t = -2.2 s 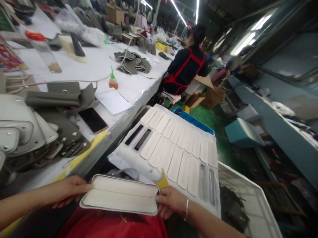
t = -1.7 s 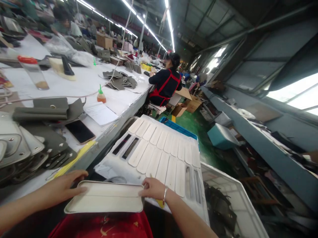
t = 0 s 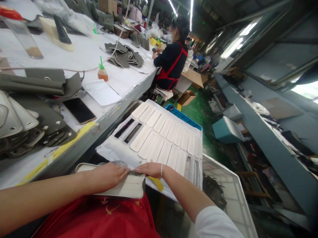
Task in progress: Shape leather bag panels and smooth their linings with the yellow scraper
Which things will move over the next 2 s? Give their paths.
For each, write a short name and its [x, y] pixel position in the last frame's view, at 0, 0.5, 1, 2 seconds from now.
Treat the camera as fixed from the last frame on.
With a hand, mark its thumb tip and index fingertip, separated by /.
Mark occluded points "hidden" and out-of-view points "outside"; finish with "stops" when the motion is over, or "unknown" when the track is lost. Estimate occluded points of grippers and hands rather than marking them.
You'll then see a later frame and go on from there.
grey leather bag piece with white lining panel: [112, 182] [106, 181] stops
left hand: [117, 175]/[129, 172] [96, 170]/[114, 168] [78, 168]/[99, 164] [113, 197]/[116, 199]
right hand: [135, 170]/[131, 174] [124, 170]/[119, 170] [99, 165]/[95, 167] [139, 200]/[136, 202]

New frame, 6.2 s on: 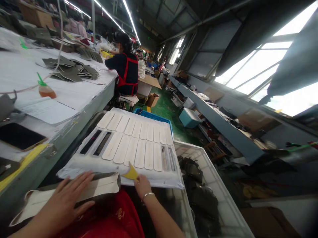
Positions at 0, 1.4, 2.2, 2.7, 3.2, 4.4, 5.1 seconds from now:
grey leather bag piece with white lining panel: hidden [74, 191] [67, 197] [71, 194] [76, 196] [85, 189] [84, 195]
yellow scraper: [133, 175] [124, 174] [121, 176] [121, 175] [121, 180] [134, 175] [130, 180]
right hand: [134, 181]/[133, 181] [120, 163]/[125, 170] [115, 166]/[120, 170] [112, 166]/[119, 170] [113, 169]/[117, 174] [128, 166]/[133, 171] [123, 171]/[128, 174]

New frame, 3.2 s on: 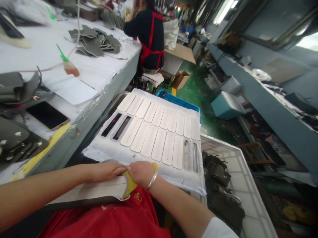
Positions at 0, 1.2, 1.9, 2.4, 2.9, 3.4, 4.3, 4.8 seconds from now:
grey leather bag piece with white lining panel: [84, 192] [94, 187] [93, 193] [86, 189] [85, 187] [82, 187] [79, 183] [77, 181]
yellow scraper: [134, 180] [149, 178] [144, 183] [150, 193] [140, 199] [139, 195] [132, 197] [128, 197]
left hand: [128, 169]/[130, 174] [129, 167]/[134, 171] [134, 172]/[131, 180] [121, 205]/[132, 166] [124, 191]/[135, 168] [119, 188]/[132, 169] [115, 185]/[130, 172] [110, 190]/[123, 168]
right hand: [126, 166]/[131, 170] [143, 167]/[149, 171] [136, 172]/[142, 173] [147, 189]/[151, 190] [138, 197]/[138, 193] [136, 191]/[136, 190] [129, 190]/[128, 194] [126, 189]/[127, 189]

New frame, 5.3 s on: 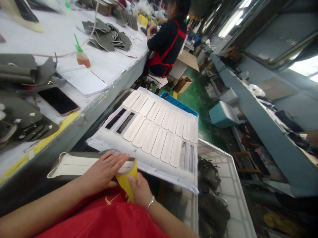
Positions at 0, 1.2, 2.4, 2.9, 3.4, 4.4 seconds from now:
grey leather bag piece with white lining panel: [90, 166] [91, 170] [90, 172] [93, 171] [91, 173] [95, 172]
yellow scraper: hidden [144, 144] [130, 201] hidden hidden [136, 155]
left hand: [120, 180]/[130, 158] [122, 184]/[129, 163] [115, 191]/[128, 161] [141, 174]/[141, 161] [135, 168]/[135, 160] [100, 181]/[105, 158]

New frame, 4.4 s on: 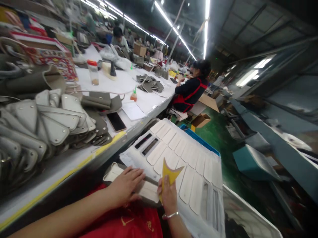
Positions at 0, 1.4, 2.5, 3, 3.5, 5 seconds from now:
yellow scraper: [168, 178] [116, 158] [140, 165] [113, 224] [83, 207] [107, 192]
left hand: [136, 194]/[142, 174] [106, 165]/[111, 169] [109, 161]/[118, 162] [110, 170]/[116, 165] [100, 159]/[116, 163] [128, 165]/[124, 168]
right hand: [166, 175]/[161, 178] [104, 157]/[111, 157] [140, 161]/[144, 170] [114, 198]/[116, 206] [94, 193]/[94, 195] [106, 186]/[104, 197]

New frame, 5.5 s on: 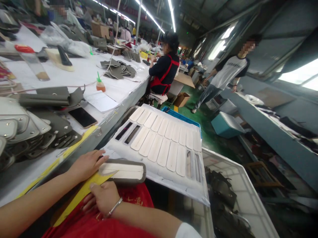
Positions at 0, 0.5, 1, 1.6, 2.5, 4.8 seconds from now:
grey leather bag piece with white lining panel: [119, 172] [107, 173] [112, 172] [110, 172] [107, 170] [110, 174]
yellow scraper: [87, 190] [151, 210] [141, 201] [169, 194] hidden [137, 177]
left hand: [106, 158]/[105, 155] [131, 164]/[133, 157] [152, 172]/[150, 167] [137, 172]/[137, 161] [134, 177]/[137, 161] [133, 184]/[135, 179]
right hand: [90, 184]/[83, 202] [154, 195]/[150, 191] [143, 188]/[142, 187] [166, 185]/[165, 181] unknown

